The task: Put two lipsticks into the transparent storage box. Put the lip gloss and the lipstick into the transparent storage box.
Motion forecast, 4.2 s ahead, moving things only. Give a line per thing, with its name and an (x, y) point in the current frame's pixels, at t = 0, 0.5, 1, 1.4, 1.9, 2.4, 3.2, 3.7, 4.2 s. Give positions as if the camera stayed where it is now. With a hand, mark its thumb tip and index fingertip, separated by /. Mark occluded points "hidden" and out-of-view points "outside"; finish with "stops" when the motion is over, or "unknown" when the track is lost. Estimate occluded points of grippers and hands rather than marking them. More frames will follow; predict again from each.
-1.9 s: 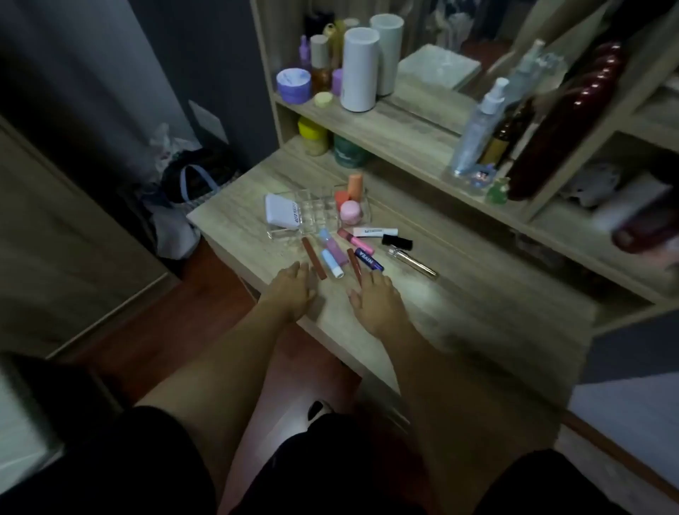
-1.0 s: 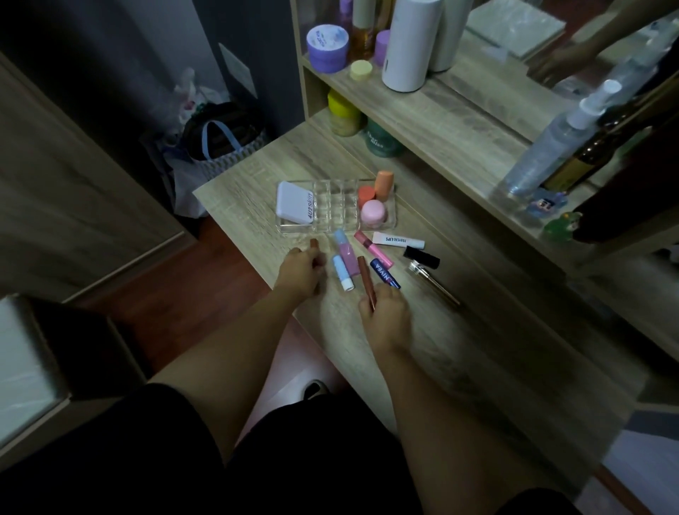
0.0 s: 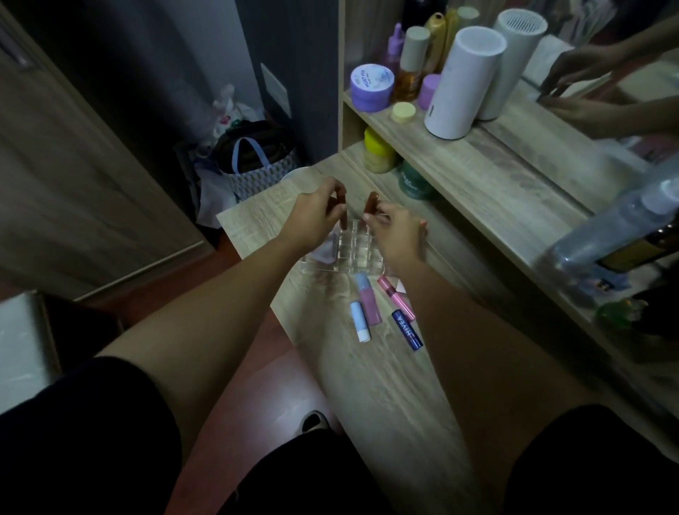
purple lip gloss with blue cap: (368, 299) (368, 299) (368, 299) (368, 299) (368, 299) (371, 311) (371, 292) (346, 329) (353, 321)
gold lipstick with jeweled top: (458, 339) (458, 339) (458, 339) (458, 339) (458, 339) (448, 330) (430, 298) (393, 283) (399, 272)
light blue lip balm: (360, 321) (360, 321) (360, 321) (360, 321) (360, 321) (360, 321) (360, 321) (346, 314) (385, 308)
left hand: (341, 205)/(340, 197) (344, 218)/(346, 207) (344, 219)/(343, 206) (343, 231)/(335, 207) (364, 285)/(365, 278) (376, 291)/(372, 280) (363, 270)/(364, 272) (326, 314)/(334, 312) (359, 305)/(348, 294)
right hand: (368, 218)/(369, 209) (364, 231)/(367, 222) (362, 233)/(365, 222) (364, 236)/(370, 217) (422, 279)/(416, 270) (440, 345)/(452, 324) (422, 277)/(428, 264) (390, 265)/(396, 250) (396, 256)/(403, 239)

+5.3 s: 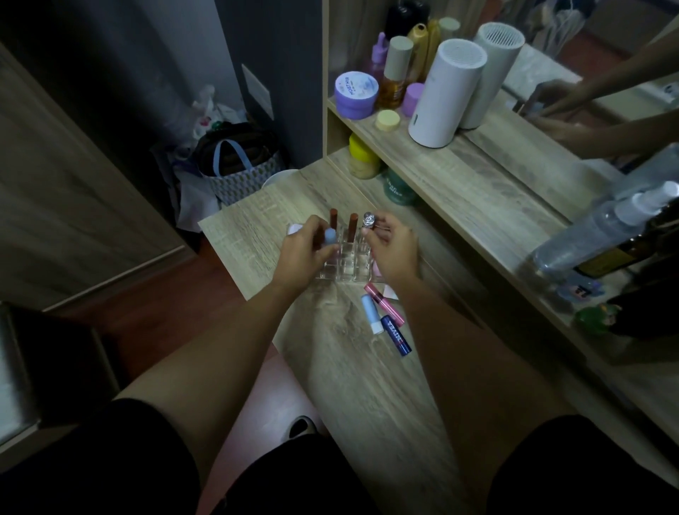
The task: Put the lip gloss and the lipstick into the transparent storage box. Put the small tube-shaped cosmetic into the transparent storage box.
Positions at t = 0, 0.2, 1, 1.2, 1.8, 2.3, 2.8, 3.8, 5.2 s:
pink lip gloss tube: (385, 304) (385, 304) (385, 304) (385, 304) (391, 307) (390, 294) (345, 247) hidden (348, 243)
small white cosmetic tube: (389, 292) (389, 292) (389, 292) (403, 295) (406, 293) (426, 270) (377, 242) (365, 247) (365, 245)
light blue lip balm: (372, 314) (372, 314) (372, 314) (372, 314) (372, 314) (372, 314) (372, 314) (372, 314) (325, 266)
dark blue Nivea lip balm: (396, 336) (396, 336) (396, 336) (396, 336) (396, 336) (396, 336) (396, 336) (396, 336) (358, 263)
left hand: (334, 248)/(326, 236) (337, 250)/(330, 238) (372, 290)/(374, 283) (385, 296)/(387, 288) (378, 295)/(378, 284) (373, 280)/(369, 271) (338, 247)/(334, 238) (350, 242)/(343, 235) (321, 269)/(313, 258)
right hand: (368, 234)/(372, 217) (367, 232)/(371, 216) (426, 274)/(423, 262) (432, 302)/(425, 294) (425, 294)/(417, 283) (423, 285)/(426, 271) (375, 249)/(375, 252) (369, 256)/(370, 247) (351, 274)/(361, 256)

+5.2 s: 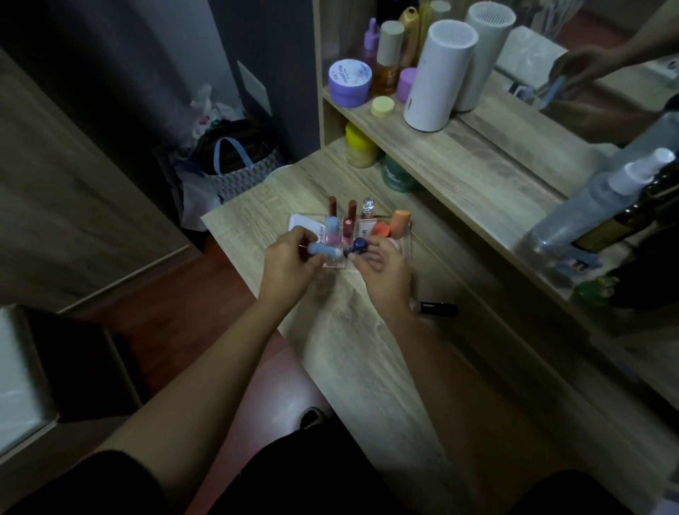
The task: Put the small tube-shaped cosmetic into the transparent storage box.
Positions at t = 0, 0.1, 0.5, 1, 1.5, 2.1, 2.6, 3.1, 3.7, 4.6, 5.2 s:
black lipstick: (437, 309) (437, 309) (437, 309) (437, 309) (437, 309) (401, 285) (390, 257) (370, 255) (370, 244) (365, 250) (364, 251)
left hand: (322, 255)/(313, 244) (321, 255)/(315, 245) (327, 252)/(327, 242) (333, 250)/(330, 238) (346, 278)/(345, 274) (362, 312)/(364, 281) (350, 325)/(355, 290) stops
right hand: (351, 260)/(361, 241) (349, 261)/(356, 243) (348, 257)/(353, 238) (347, 261)/(353, 244) (390, 285)/(384, 264) (394, 291)/(401, 283) (380, 254)/(376, 250) (372, 255)/(369, 247) (373, 253)/(375, 237) (369, 256)/(371, 243) (369, 255)/(370, 244)

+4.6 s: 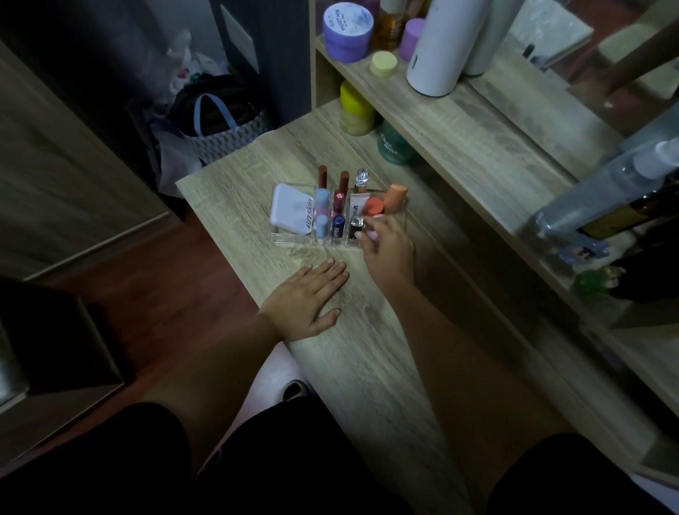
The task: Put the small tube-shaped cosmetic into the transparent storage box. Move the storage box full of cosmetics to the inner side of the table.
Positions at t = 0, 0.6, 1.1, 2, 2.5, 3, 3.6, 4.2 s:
slim brown lipstick: (323, 177) (323, 177) (323, 177) (324, 176) (336, 186) (433, 257) (558, 378) (579, 369)
slim brown lipstick: (344, 182) (344, 182) (344, 182) (345, 180) (358, 192) (451, 273) (571, 399) (593, 391)
purple lip gloss with blue cap: (323, 201) (323, 201) (323, 201) (323, 200) (333, 209) (415, 277) (524, 383) (545, 377)
gold lipstick with jeweled top: (362, 181) (362, 181) (362, 181) (364, 179) (377, 192) (471, 284) (593, 418) (613, 409)
pink lip gloss tube: (339, 201) (339, 201) (339, 201) (341, 200) (351, 211) (432, 287) (540, 398) (560, 392)
small white cosmetic tube: (358, 204) (358, 204) (358, 204) (359, 203) (370, 217) (450, 301) (560, 423) (579, 414)
light blue lip balm: (321, 225) (321, 225) (321, 225) (323, 223) (331, 236) (407, 308) (513, 416) (534, 404)
dark blue Nivea lip balm: (338, 225) (338, 225) (338, 225) (341, 224) (348, 237) (426, 317) (529, 433) (549, 420)
black lipstick: (356, 227) (355, 228) (354, 227) (355, 228) (361, 239) (416, 301) (492, 390) (510, 388)
transparent storage box with cosmetics: (338, 217) (338, 217) (338, 217) (340, 216) (348, 228) (422, 298) (520, 404) (538, 395)
left hand: (337, 310)/(342, 272) (338, 309)/(343, 271) (338, 308)/(342, 271) (284, 239)/(287, 206) (292, 238)/(291, 205) (360, 271)/(360, 237) (435, 340)/(450, 306) (450, 335)/(472, 305)
right hand: (360, 234)/(363, 220) (361, 232)/(362, 220) (358, 235)/(364, 219) (368, 248)/(405, 201) (374, 262)/(412, 221) (420, 327)/(483, 298) (490, 419)/(534, 414) (511, 415)/(541, 413)

